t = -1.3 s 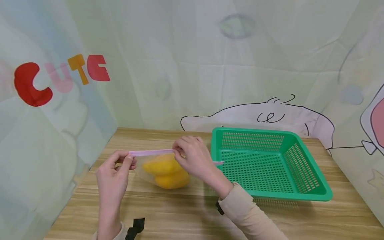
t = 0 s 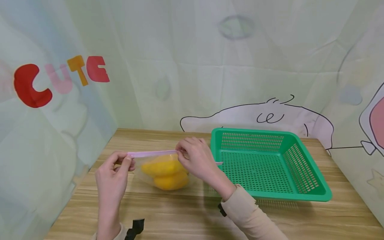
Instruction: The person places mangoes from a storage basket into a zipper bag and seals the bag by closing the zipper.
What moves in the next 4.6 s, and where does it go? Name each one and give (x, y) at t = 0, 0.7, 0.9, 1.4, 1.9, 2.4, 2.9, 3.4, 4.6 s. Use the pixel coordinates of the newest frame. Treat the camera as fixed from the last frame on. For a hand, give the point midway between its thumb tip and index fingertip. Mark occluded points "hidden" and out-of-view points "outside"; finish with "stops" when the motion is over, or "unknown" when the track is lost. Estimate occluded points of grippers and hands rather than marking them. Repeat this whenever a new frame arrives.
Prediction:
right hand: (171, 151) (173, 151) (173, 151) (174, 152) (176, 151) (177, 151) (177, 151) (179, 152) (183, 152)

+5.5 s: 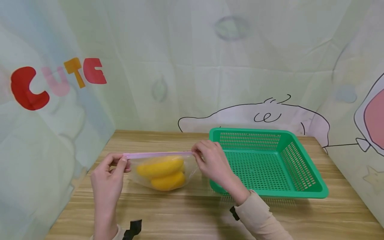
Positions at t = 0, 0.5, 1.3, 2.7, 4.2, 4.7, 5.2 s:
right hand: (185, 152) (188, 153) (191, 152) (197, 154) (201, 154) (203, 155) (206, 154)

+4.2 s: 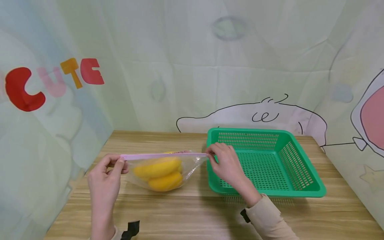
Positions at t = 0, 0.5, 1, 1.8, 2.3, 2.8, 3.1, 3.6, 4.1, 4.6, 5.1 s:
clear zipper bag of mangoes: (161, 173) (161, 172) (162, 172) (169, 174) (174, 170) (179, 172) (179, 174) (180, 177) (181, 184) stops
left hand: (119, 158) (120, 158) (122, 159) (138, 171) (153, 176) (168, 183) (180, 189) (194, 193) (177, 173) (167, 158) (165, 152)
right hand: (199, 154) (201, 155) (204, 154) (185, 171) (177, 171) (181, 170) (186, 172) (196, 175) (200, 177) (203, 177) (204, 177)

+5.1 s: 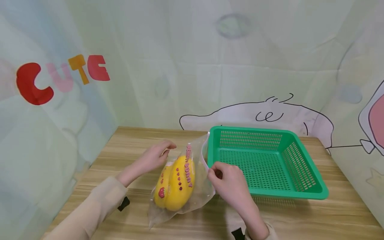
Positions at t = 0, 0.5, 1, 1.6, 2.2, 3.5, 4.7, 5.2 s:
left hand: (167, 149) (174, 148) (175, 150) (174, 153) (168, 157) (154, 164) (143, 173) (139, 178)
right hand: (203, 174) (204, 174) (202, 174) (204, 175) (205, 174) (204, 168) (200, 159) (197, 153)

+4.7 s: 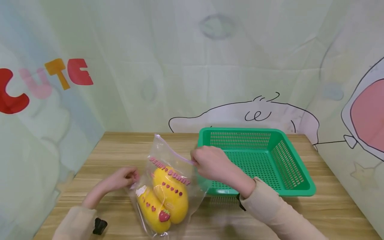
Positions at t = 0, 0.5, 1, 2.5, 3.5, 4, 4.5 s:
clear zipper bag of mangoes: (168, 192) (166, 192) (162, 186) (158, 171) stops
left hand: (132, 180) (127, 185) (121, 189) (112, 188) (109, 191) stops
right hand: (189, 163) (186, 156) (182, 147) (175, 133) (177, 133) (175, 137) (174, 137)

